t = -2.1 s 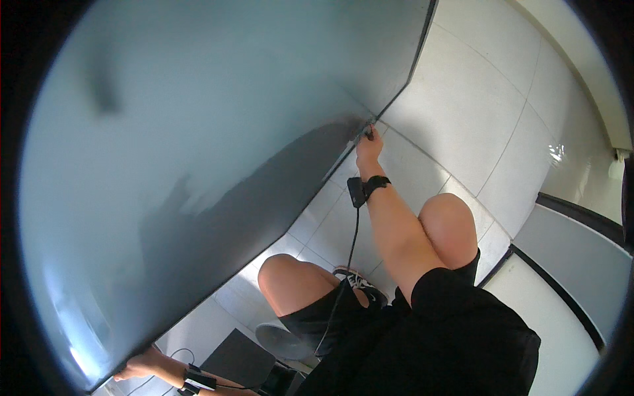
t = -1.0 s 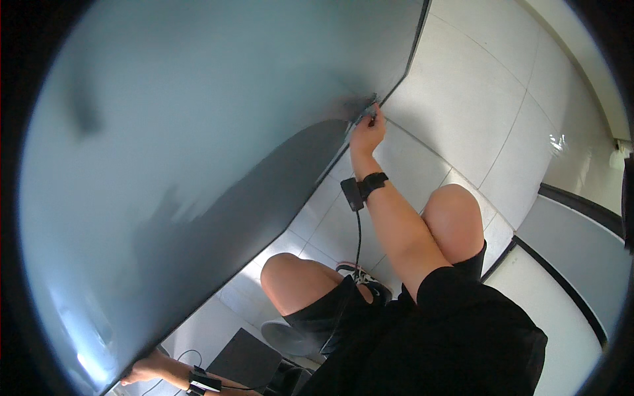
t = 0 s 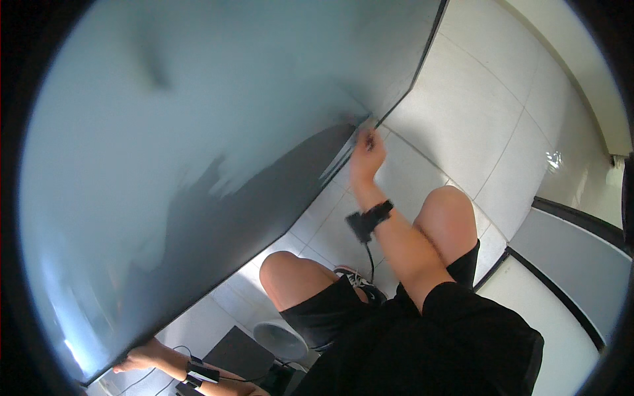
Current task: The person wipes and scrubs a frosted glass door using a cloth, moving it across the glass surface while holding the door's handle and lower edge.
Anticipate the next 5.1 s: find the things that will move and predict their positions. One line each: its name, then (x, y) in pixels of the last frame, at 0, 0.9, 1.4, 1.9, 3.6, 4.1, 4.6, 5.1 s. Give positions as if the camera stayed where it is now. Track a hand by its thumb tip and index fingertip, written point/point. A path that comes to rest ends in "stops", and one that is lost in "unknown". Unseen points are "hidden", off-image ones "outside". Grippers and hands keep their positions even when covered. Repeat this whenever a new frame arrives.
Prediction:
gray cleaning cloth: (365, 131) (319, 177) (363, 122) (378, 97) (313, 152) (260, 212) (244, 223) (230, 188)
frosted glass door: (198, 134) (198, 134) (198, 134) (198, 134) (192, 142) (190, 139) (190, 121) (199, 99)
left hand: (110, 366)/(101, 336) (115, 370)/(103, 339) (112, 367)/(102, 339) (113, 367)/(101, 334) (114, 372)/(102, 338) (119, 370)/(108, 336) (124, 372)/(110, 347) (124, 367)/(110, 335)
right hand: (358, 137)/(361, 135) (323, 173)/(328, 169) (357, 127)/(361, 126) (371, 112)/(374, 108) (314, 163)/(321, 145) (277, 200)/(272, 199) (266, 217)/(255, 221) (246, 184)/(228, 182)

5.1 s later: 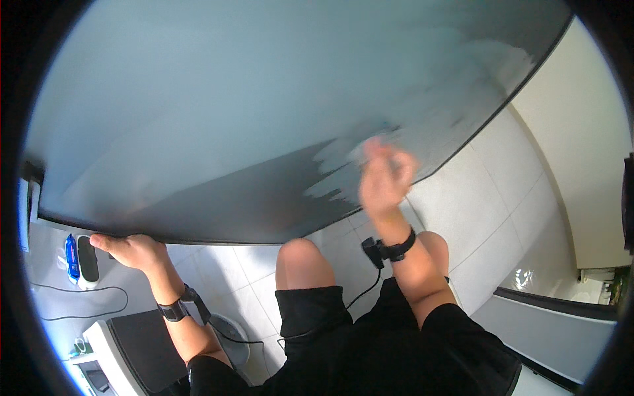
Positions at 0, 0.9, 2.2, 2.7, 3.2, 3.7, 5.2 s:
gray cleaning cloth: (367, 150) (283, 179) (295, 66) (233, 64) (195, 119) (172, 168) (205, 231)
frosted glass door: (282, 99) (295, 80) (322, 58) (319, 50) (322, 49) (323, 45) (321, 61)
left hand: (93, 241)/(98, 204) (101, 234)/(108, 197) (109, 211)/(132, 180) (103, 213)/(134, 211) (103, 208)/(139, 197) (107, 208)/(134, 170) (117, 193)/(147, 187)
right hand: (372, 155)/(376, 145) (295, 186)/(277, 180) (301, 106)/(269, 83) (258, 115)/(214, 105) (221, 161)/(192, 155) (206, 194)/(180, 191) (219, 235)/(207, 231)

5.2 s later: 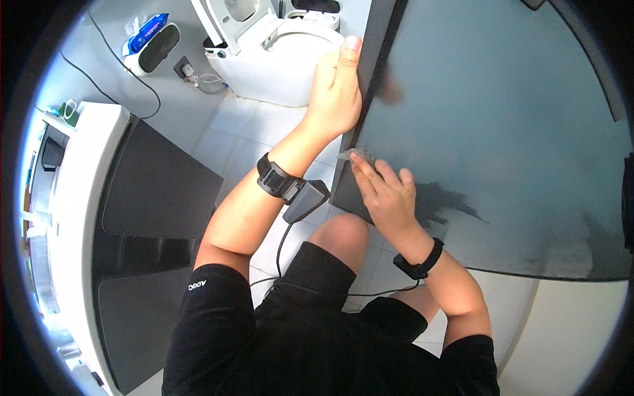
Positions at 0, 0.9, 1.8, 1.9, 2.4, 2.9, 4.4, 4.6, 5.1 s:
gray cleaning cloth: (356, 156) (460, 145) (390, 188) (451, 213) (418, 201) (397, 206) (419, 230) (395, 216) (378, 208)
frosted glass door: (495, 134) (473, 140) (453, 141) (449, 143) (434, 132) (421, 128) (407, 123) (411, 109) (411, 113)
left hand: (355, 44)/(369, 74) (335, 46)/(360, 61) (334, 54)/(349, 54) (323, 51)/(344, 52) (295, 40)/(314, 44) (297, 40)/(303, 40) (249, 20)/(277, 35) (266, 22)/(272, 30) (287, 23)/(277, 39)
right hand: (364, 172)/(359, 159) (432, 164)/(433, 146) (395, 199)/(399, 195) (442, 215)/(451, 212) (421, 213)/(426, 211) (396, 215)/(400, 211) (415, 233)/(421, 235) (393, 221)/(399, 222) (374, 213)/(381, 211)

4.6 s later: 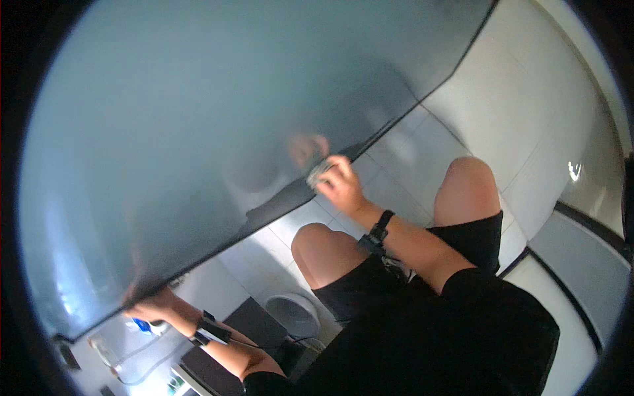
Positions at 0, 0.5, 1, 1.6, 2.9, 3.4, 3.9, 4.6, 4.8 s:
gray cleaning cloth: (319, 173) (305, 188) (317, 182) (377, 136) (339, 181) (316, 196) (323, 189) (310, 202) (367, 154)
left hand: (124, 293)/(129, 285) (123, 283)/(133, 287) (120, 286)/(128, 281) (134, 278)/(137, 280) (119, 298)/(121, 285) stops
right hand: (325, 176)/(327, 172) (311, 193)/(309, 187) (320, 184)/(324, 180) (373, 141)/(376, 140) (347, 172)/(349, 169) (322, 189)/(323, 189) (332, 179)/(335, 180) (319, 190)/(323, 191) (363, 157)/(365, 158)

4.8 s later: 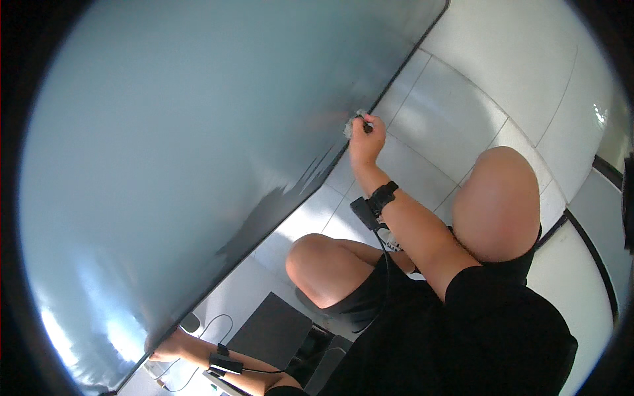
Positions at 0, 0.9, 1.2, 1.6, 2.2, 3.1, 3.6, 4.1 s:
gray cleaning cloth: (357, 123) (338, 130) (292, 203) (263, 218) (254, 222) (216, 259) (249, 253) (252, 258)
frosted glass door: (183, 139) (183, 139) (183, 139) (183, 139) (183, 139) (144, 181) (146, 169) (130, 169)
left hand: (140, 336)/(143, 332) (141, 339)/(141, 331) (139, 338)/(139, 330) (143, 334)/(145, 332) (146, 336)/(148, 335) (159, 334)/(162, 324) (156, 340)/(153, 325) (160, 328)/(154, 321)
right hand: (351, 127)/(355, 127) (338, 136)/(343, 136) (295, 206)/(295, 200) (266, 224)/(263, 220) (256, 236)/(250, 233) (234, 265)/(215, 277) (258, 256)/(250, 258) (265, 261)/(254, 264)

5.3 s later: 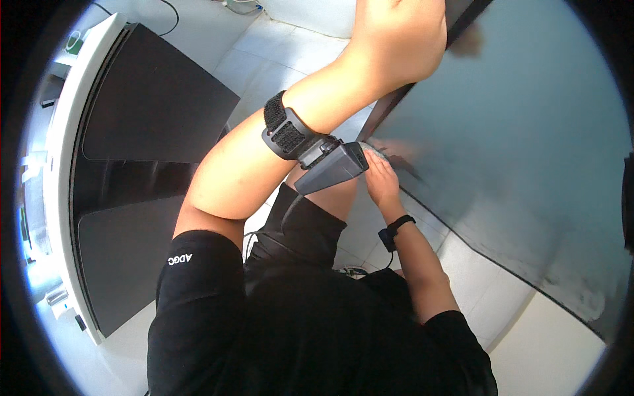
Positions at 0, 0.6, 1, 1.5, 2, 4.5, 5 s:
gray cleaning cloth: (373, 152) (380, 147) (381, 137) (401, 164) (397, 162) (370, 155) (396, 184)
frosted glass door: (520, 148) (502, 131) stops
left hand: outside/(431, 4) outside outside outside outside unknown
right hand: (371, 169)/(365, 153) (385, 168)/(391, 145) (372, 158)/(375, 138) (397, 177)/(408, 163) (397, 175)/(400, 163) (367, 169)/(365, 155) (396, 201)/(397, 186)

